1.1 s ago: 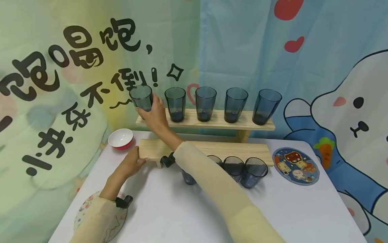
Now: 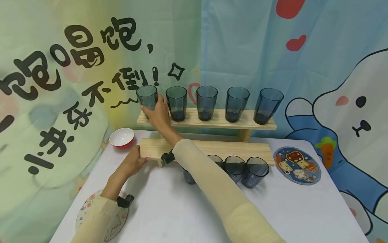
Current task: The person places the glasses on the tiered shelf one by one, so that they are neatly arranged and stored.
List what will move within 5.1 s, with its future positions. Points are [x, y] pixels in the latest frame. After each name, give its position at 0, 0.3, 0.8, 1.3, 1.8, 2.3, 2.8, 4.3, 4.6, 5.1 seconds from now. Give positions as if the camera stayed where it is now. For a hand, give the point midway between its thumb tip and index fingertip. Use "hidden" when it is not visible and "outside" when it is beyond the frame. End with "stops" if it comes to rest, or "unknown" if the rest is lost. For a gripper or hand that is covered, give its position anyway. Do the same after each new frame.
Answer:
blue-gray glass: [255, 172] [255, 172] [255, 172] [255, 172] [255, 172] [257, 174] [257, 173] [272, 147] [270, 145] [268, 144]
right hand: [157, 100] [159, 106] [170, 116] [248, 136] [268, 167] [258, 170] [257, 170] [277, 144] [273, 140] [271, 141]

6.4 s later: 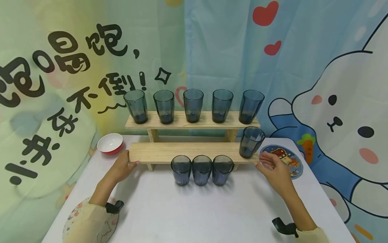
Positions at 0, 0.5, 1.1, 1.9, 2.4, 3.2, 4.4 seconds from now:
blue-gray glass: [222, 170] [222, 170] [222, 170] [222, 170] [227, 164] [223, 142] [222, 141]
right hand: [260, 157] [234, 170] [227, 167] [225, 168] [231, 161] [226, 140] [224, 138]

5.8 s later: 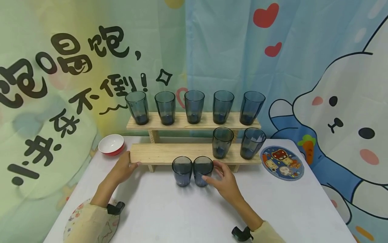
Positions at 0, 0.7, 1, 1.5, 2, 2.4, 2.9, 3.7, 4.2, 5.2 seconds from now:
blue-gray glass: [203, 171] [203, 171] [203, 171] [203, 171] [204, 163] [202, 151] [195, 144] [191, 142] stops
right hand: [213, 166] [207, 169] [207, 169] [208, 168] [208, 160] [206, 149] [198, 142] [196, 138] [196, 138] [200, 163]

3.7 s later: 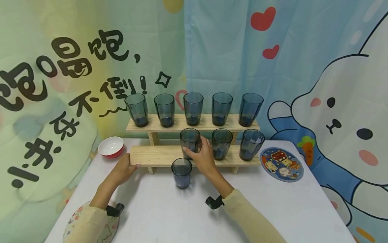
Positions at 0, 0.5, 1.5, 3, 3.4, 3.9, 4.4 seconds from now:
blue-gray glass: [182, 173] [182, 173] [182, 173] [182, 173] [180, 174] [173, 167] [162, 155]
right hand: [195, 140] [196, 139] [200, 164] [187, 169] [185, 169] [177, 162] [167, 151]

